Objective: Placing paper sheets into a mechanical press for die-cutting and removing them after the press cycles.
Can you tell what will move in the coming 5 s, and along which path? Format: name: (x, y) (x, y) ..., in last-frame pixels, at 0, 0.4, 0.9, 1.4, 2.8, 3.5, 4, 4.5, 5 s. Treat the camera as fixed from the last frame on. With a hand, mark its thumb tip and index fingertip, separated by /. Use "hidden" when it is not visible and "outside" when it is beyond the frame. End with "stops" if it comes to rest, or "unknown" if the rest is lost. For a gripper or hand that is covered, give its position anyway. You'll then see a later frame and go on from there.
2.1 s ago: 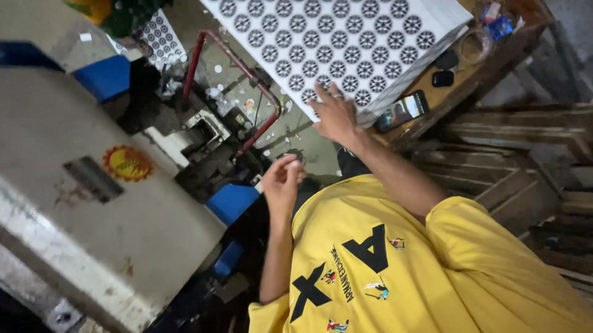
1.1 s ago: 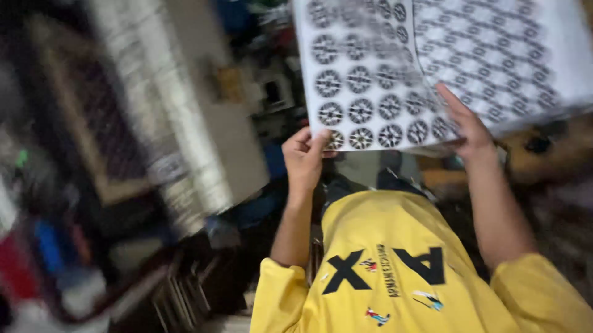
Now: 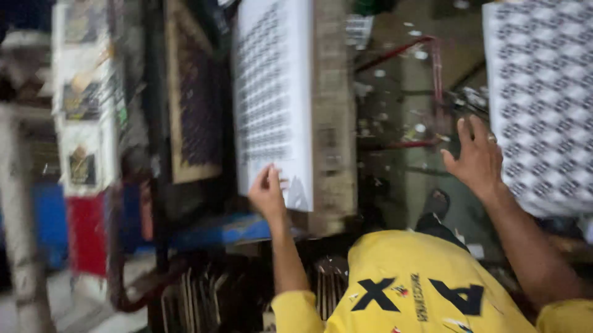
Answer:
white sheet printed with black wheels: (551, 102) (551, 102) (543, 105) (455, 105) hidden hidden (266, 117) hidden hidden
white sheet printed with black wheels: hidden hidden hidden outside outside outside (411, 96) (311, 97) (258, 87)
left hand: (274, 169)/(273, 165) (481, 199)/(482, 193) (486, 167)/(491, 171) (400, 163)/(402, 163) (423, 196)/(426, 190) (487, 166)/(486, 167) (343, 159)/(350, 159) (277, 143)/(278, 147) (287, 182)/(284, 172)
right hand: (445, 154)/(462, 121) (483, 180)/(500, 153) (523, 166)/(529, 161) (533, 164)/(523, 140) (470, 183)/(491, 154) outside (497, 135)/(486, 118) (375, 126)/(376, 111) (466, 157)/(481, 134)

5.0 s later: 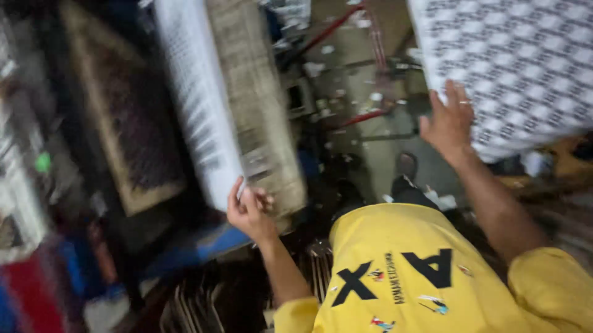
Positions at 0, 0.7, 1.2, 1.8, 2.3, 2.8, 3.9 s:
white sheet printed with black wheels: (514, 60) (536, 45) (509, 50) (263, 77) (214, 109) stops
white sheet printed with black wheels: hidden hidden (505, 75) (505, 75) (505, 75) (505, 75) (362, 71)
left hand: (251, 186)/(246, 177) (421, 132)/(424, 143) (432, 125)/(432, 116) (250, 132)/(247, 136) (217, 161)/(213, 162) (397, 151)/(396, 144) (320, 144)/(323, 144)
right hand: (421, 121)/(430, 95) (442, 127)/(441, 129) (544, 115)/(541, 96) (342, 92)/(342, 70) (370, 105)/(366, 92) (429, 138)/(442, 105) (452, 95)/(439, 79)

